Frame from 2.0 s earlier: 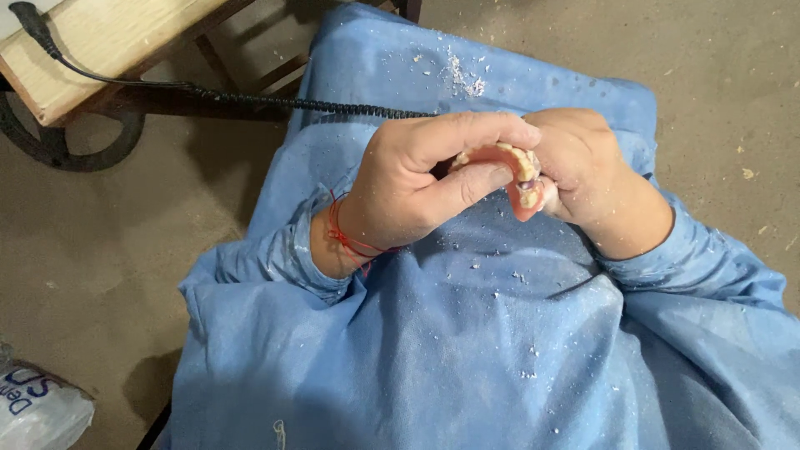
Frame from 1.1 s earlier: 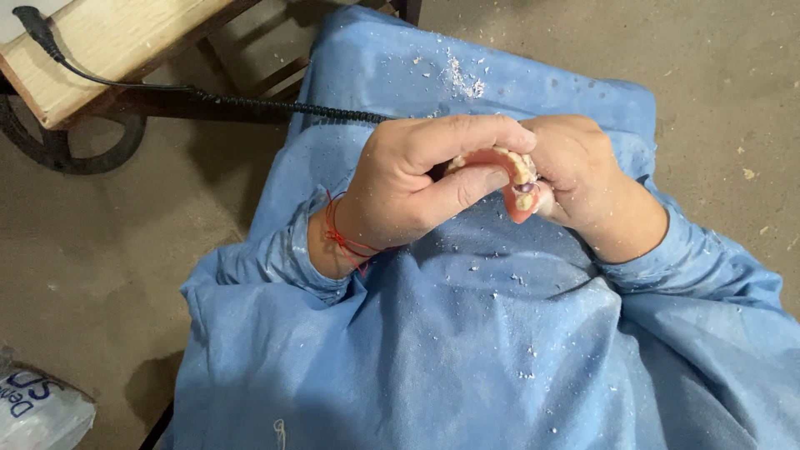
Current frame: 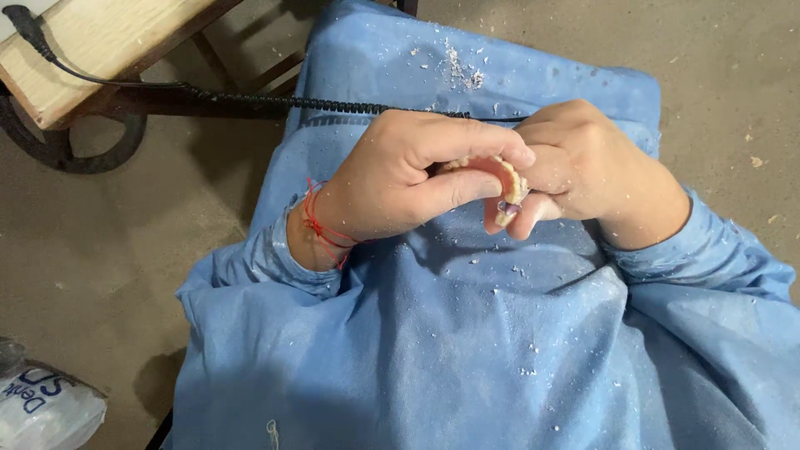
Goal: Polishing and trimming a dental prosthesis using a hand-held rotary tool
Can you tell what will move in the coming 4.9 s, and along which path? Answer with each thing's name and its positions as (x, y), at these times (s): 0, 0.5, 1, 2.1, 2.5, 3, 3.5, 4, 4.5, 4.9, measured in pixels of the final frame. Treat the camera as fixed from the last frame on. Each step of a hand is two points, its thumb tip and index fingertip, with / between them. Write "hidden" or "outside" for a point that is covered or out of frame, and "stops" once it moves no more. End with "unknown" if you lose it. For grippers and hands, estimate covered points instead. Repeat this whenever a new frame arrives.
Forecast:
pink partial denture: (495, 176) (490, 176) (491, 173) (486, 167) (486, 159) (472, 150) (476, 146) (473, 135) (466, 131) (462, 128)
corded rotary tool with purple bur: (509, 207) (503, 206) (502, 204) (499, 198) (499, 191) (521, 159) (524, 160) (514, 154) stops
left hand: (503, 179)/(524, 166) (500, 179)/(516, 169) (498, 180)/(516, 167) (494, 172)/(514, 162) (493, 168)/(516, 149) (487, 180)/(494, 131) (495, 172)/(502, 127) (493, 165)/(500, 124) (487, 157)/(493, 119) (482, 153)/(489, 116)
right hand: (520, 231)/(509, 185) (512, 233)/(501, 193) (514, 231)/(501, 197) (508, 225)/(491, 201) (513, 218)/(499, 180) (513, 195)/(528, 163) (514, 198)/(515, 174) (503, 187)/(531, 162) (492, 185)/(545, 157) (488, 182)/(550, 157)

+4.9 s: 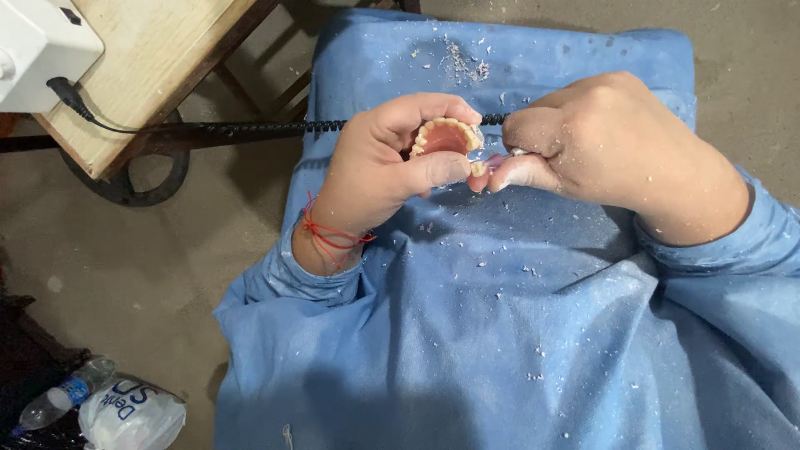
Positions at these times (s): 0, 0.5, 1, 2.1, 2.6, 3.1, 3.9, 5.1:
pink partial denture: (446, 141) (443, 146) (439, 137) (459, 162) (460, 158) (465, 158) (465, 158) (468, 169)
corded rotary tool with purple bur: (514, 154) (507, 153) (507, 147) (512, 167) (518, 169) (516, 174) stops
left hand: (471, 164)/(473, 125) (467, 167)/(472, 127) (459, 162)/(464, 117) (477, 175)/(468, 135) (483, 171)/(477, 129) (484, 168)/(488, 138) (476, 172)/(483, 125) (487, 191)/(494, 149)
right hand: (487, 189)/(553, 154) (486, 186)/(551, 152) (479, 183)/(543, 149) (494, 211)/(511, 177) (500, 210)/(515, 176) (500, 213)/(495, 183) (495, 200)/(496, 171) (495, 216)/(508, 173)

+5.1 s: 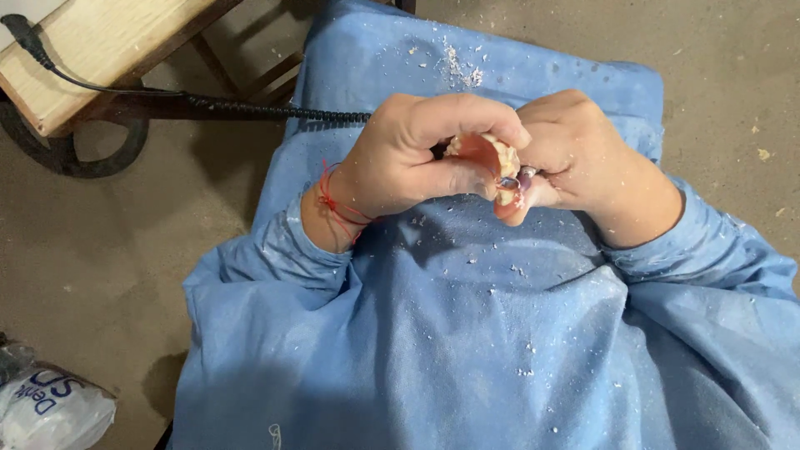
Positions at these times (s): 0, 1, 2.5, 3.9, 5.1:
pink partial denture: (488, 159) (489, 138) (484, 136) (483, 144) (491, 166)
corded rotary tool with purple bur: (528, 174) (540, 151) (538, 136) (525, 149) (519, 164)
left hand: (503, 183)/(517, 142) (506, 152)/(510, 119) (498, 152)/(502, 121) (496, 148)/(496, 115) (501, 172)/(523, 139)
right hand: (501, 210)/(512, 172) (513, 172)/(519, 158) (503, 187)/(533, 133) (509, 175)/(507, 154) (506, 203)/(481, 164)

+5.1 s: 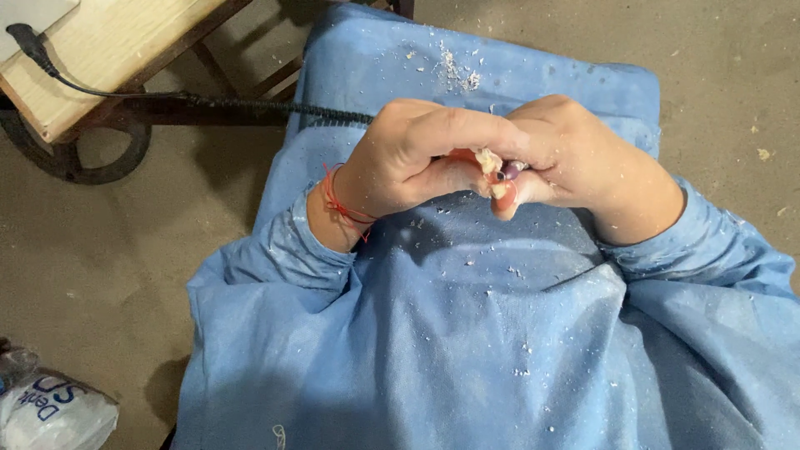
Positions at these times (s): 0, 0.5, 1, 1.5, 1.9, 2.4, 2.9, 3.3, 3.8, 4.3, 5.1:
pink partial denture: (486, 169) (482, 141) (480, 151) (480, 151) (478, 150) (482, 148) (480, 145) (480, 156) (484, 154) stops
corded rotary tool with purple bur: (515, 166) (555, 120) (537, 127) (543, 136) (537, 130) (543, 132) (546, 133) (534, 128) (547, 143) (547, 137) (569, 132)
left hand: (497, 174)/(517, 142) (493, 139)/(510, 116) (492, 151)/(499, 148) (493, 149)/(504, 148) (490, 152)/(499, 149) (498, 148)/(508, 144) (496, 146)/(503, 140) (490, 155)/(501, 155) (496, 153)/(499, 158) (503, 157)/(513, 157) (511, 147)/(519, 147)
right hand: (503, 204)/(478, 167) (526, 142)/(531, 128) (508, 143)/(521, 136) (513, 139)/(525, 137) (508, 147)/(525, 151) (513, 139)/(532, 140) (514, 143)/(536, 128) (509, 152)/(517, 147) (522, 141)/(528, 145) (520, 160)/(522, 146) (542, 148)/(538, 122)

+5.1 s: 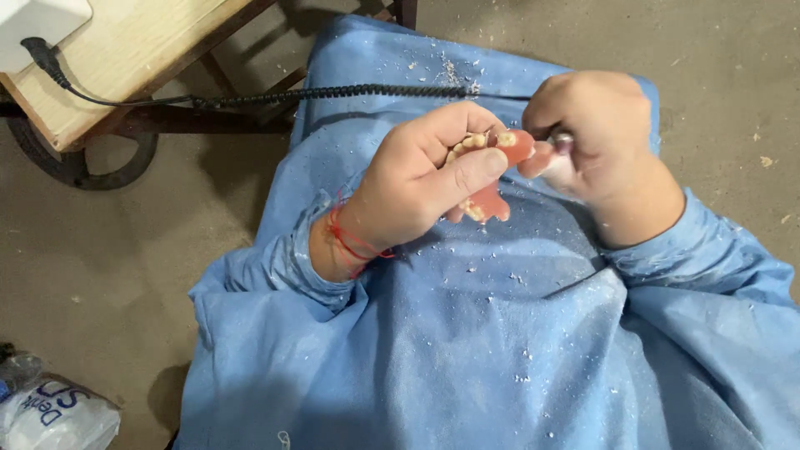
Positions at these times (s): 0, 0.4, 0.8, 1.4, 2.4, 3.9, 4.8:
pink partial denture: (482, 166) (467, 177) (481, 131) (471, 158) (477, 171) (482, 174) (470, 148)
corded rotary tool with purple bur: (561, 141) (567, 152) (613, 118) (537, 158) (532, 175) (539, 188) (559, 171)
left hand: (503, 157)/(512, 157) (471, 167)/(497, 167) (504, 163)/(492, 88) (490, 192)/(481, 93) (487, 193)/(497, 135) (490, 203)/(511, 133) (487, 181)/(473, 73)
right hand: (535, 157)/(532, 131) (495, 183)/(495, 149) (540, 113)/(535, 133) (523, 201)/(521, 164) (520, 208)/(530, 181) (531, 207)/(534, 177) (508, 227)/(511, 157)

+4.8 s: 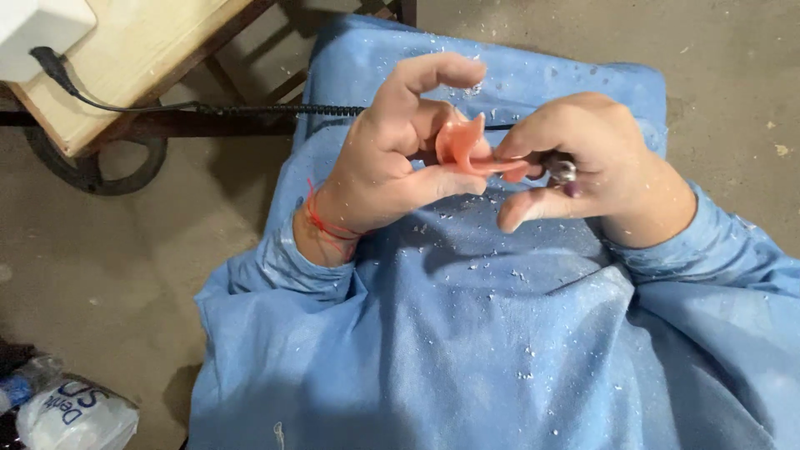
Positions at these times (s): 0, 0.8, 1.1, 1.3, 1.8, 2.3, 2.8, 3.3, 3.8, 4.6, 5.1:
pink partial denture: (469, 149) (512, 144) (494, 132) (499, 152) (470, 131) (463, 143) (464, 138) (466, 140) (474, 138) (468, 132) (480, 152)
corded rotary tool with purple bur: (560, 170) (621, 135) (601, 129) (609, 140) (573, 130) (528, 165) (528, 155) (524, 143) (521, 135) (545, 138) (525, 164)
left hand: (486, 182)/(469, 74) (496, 183)/(500, 151) (500, 146)/(479, 150) (511, 197)/(495, 93) (482, 162)/(484, 83) (474, 170)/(453, 95) (478, 162)/(453, 95) (479, 166)/(456, 111) (484, 166)/(467, 116) (464, 158)/(459, 91) (478, 176)/(483, 107)
right hand: (509, 228)/(511, 157) (542, 144)/(560, 99) (524, 133)/(529, 113) (526, 129)/(524, 120) (520, 149)/(535, 131) (492, 195)/(525, 160) (492, 185)/(530, 155) (488, 167)/(539, 146) (482, 148)/(549, 143) (504, 170)/(544, 143) (500, 207)/(496, 162)

